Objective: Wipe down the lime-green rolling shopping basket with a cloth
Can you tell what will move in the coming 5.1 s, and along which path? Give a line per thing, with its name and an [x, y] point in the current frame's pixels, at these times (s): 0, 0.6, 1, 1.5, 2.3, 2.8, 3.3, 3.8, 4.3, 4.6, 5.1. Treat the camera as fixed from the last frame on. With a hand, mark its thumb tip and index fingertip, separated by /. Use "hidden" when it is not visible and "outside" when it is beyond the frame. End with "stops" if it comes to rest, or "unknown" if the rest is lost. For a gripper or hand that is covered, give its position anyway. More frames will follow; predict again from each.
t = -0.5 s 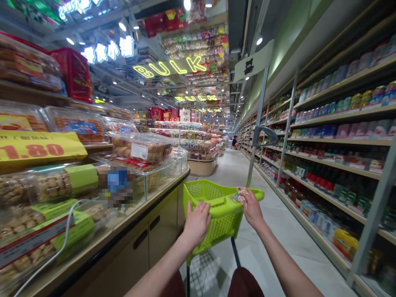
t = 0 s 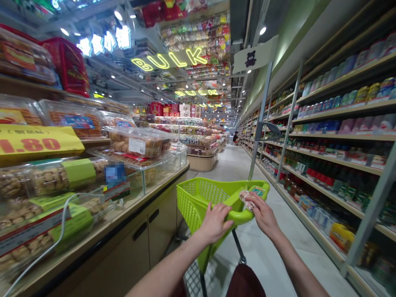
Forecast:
lime-green rolling shopping basket: [215, 210] [219, 213] [221, 216] [213, 212] [211, 210] [211, 211] [214, 208] [215, 208] stops
small white patterned cloth: [247, 200] [272, 196] [256, 211] [238, 205] [243, 198] [229, 203] [207, 208] [199, 210] [208, 212] [181, 215] [190, 208]
left hand: [234, 223]/[233, 209] [252, 222]/[245, 208] [223, 217]/[220, 208] [205, 223]/[207, 209] [196, 228]/[201, 211] [186, 229]/[189, 211] [178, 231]/[180, 212] [174, 232]/[176, 213] [173, 234]/[171, 214] [170, 235]/[170, 215] [179, 228]/[176, 210]
right hand: [254, 207]/[246, 200] [277, 203]/[271, 197] [261, 215]/[254, 208] [242, 211]/[236, 206] [247, 205]/[239, 198] [233, 210]/[226, 204] [210, 215]/[205, 211] [201, 216]/[195, 210] [212, 213]/[206, 207] [186, 217]/[180, 212] [193, 212]/[189, 205]

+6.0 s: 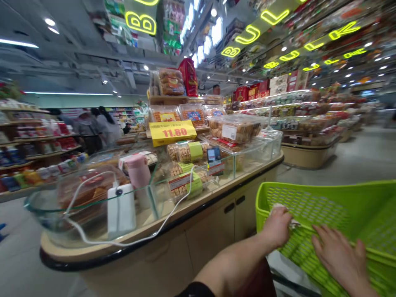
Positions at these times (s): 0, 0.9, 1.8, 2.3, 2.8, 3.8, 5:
lime-green rolling shopping basket: [334, 227] [382, 252] [384, 256] [372, 252] [359, 246] [335, 234] [346, 233]
small white patterned cloth: [282, 213] [269, 215] [263, 208] [270, 210] [267, 207] outside outside
left hand: [293, 230]/[300, 223] [268, 218]/[274, 207] [262, 212]/[269, 204] [268, 218]/[276, 208] [266, 214]/[274, 207] [272, 228]/[279, 209] [278, 225]/[282, 209]
right hand: [315, 237]/[311, 226] [322, 248]/[310, 226] stops

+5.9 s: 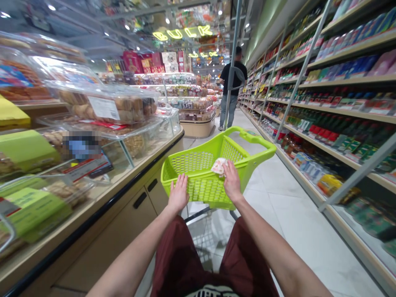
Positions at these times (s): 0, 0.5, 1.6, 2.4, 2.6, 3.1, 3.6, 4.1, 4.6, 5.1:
small white patterned cloth: [220, 167] [197, 182] [174, 182] [174, 199] [177, 195] [183, 188] [196, 178] [208, 185] [219, 183] [229, 184]
left hand: [184, 194]/[186, 177] [201, 190]/[202, 183] [166, 210]/[164, 195] [167, 214]/[166, 198] [170, 211]/[169, 195] [182, 184]/[184, 183] [184, 190]/[186, 191] [198, 208]/[197, 198] [206, 206]/[206, 193] [209, 204]/[209, 191]
right hand: [228, 177]/[221, 166] [204, 193]/[198, 181] [181, 190]/[172, 186] [180, 204]/[172, 203] [187, 198]/[178, 197] [187, 192]/[181, 181] [202, 186]/[193, 176] [214, 192]/[206, 184] [225, 190]/[217, 183] [235, 192]/[227, 184]

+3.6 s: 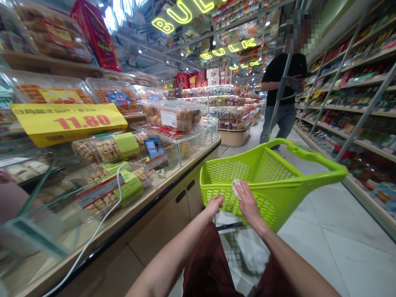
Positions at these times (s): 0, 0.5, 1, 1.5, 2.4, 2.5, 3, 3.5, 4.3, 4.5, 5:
lime-green rolling shopping basket: [259, 183] [253, 182] [251, 180] [250, 182] [254, 186] [255, 186] [256, 184] [254, 180] [254, 171] [251, 168] [247, 166]
small white patterned cloth: [236, 187] [247, 196] [260, 197] [272, 201] [270, 174] [256, 178] [275, 174] [243, 182] [239, 183] [240, 178] [235, 182]
left hand: [222, 196]/[223, 198] [234, 218]/[233, 207] [244, 219]/[244, 205] [247, 218]/[247, 204] [216, 199]/[217, 184] [217, 201]/[217, 185] [217, 205]/[219, 189] [225, 210]/[226, 192] [230, 201]/[232, 189] [229, 200]/[230, 186] [223, 196]/[225, 182]
right hand: [242, 196]/[234, 185] [254, 205]/[245, 195] [267, 207]/[257, 197] [280, 212]/[270, 200] [276, 182]/[267, 176] [262, 186]/[253, 180] [280, 182]/[272, 176] [250, 192]/[240, 184] [244, 191]/[237, 184] [247, 187]/[240, 181] [241, 193]/[233, 185]

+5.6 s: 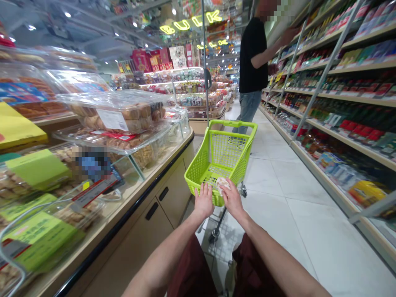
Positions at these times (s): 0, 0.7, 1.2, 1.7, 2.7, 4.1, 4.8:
small white patterned cloth: [222, 184] [227, 184] [220, 183] [208, 182] [214, 214] [209, 194] [221, 190]
left hand: [211, 204]/[211, 186] [209, 201]/[211, 185] [204, 197]/[205, 183] [202, 195]/[203, 179] [216, 215]/[216, 207] [204, 213]/[203, 202] [213, 215]/[213, 200]
right hand: [224, 192]/[219, 186] [230, 191]/[224, 184] [223, 189]/[218, 182] [212, 189]/[206, 182] [218, 214]/[214, 208] [211, 203]/[205, 200] [224, 200]/[216, 197]

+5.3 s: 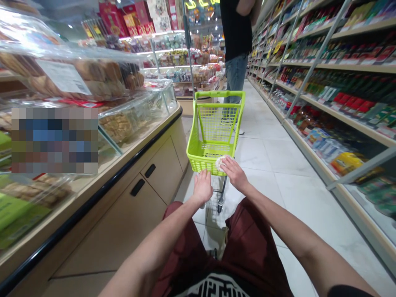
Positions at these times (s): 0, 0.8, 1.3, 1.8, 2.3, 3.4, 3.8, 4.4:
small white patterned cloth: [221, 163] [202, 171] [195, 172] [194, 172] [225, 157] [248, 161] [244, 154] [237, 150]
left hand: [210, 187]/[211, 172] [195, 187]/[193, 172] [188, 185]/[186, 170] [186, 175]/[184, 162] [192, 165]/[197, 155] [225, 165]/[232, 153] [214, 149]/[219, 138] [200, 150]/[204, 135]
right hand: [226, 173]/[219, 167] [204, 181]/[198, 178] [195, 180]/[191, 178] [195, 177]/[190, 174] [231, 160]/[226, 154] [256, 165]/[248, 158] [251, 160]/[244, 152] [239, 154]/[238, 148]

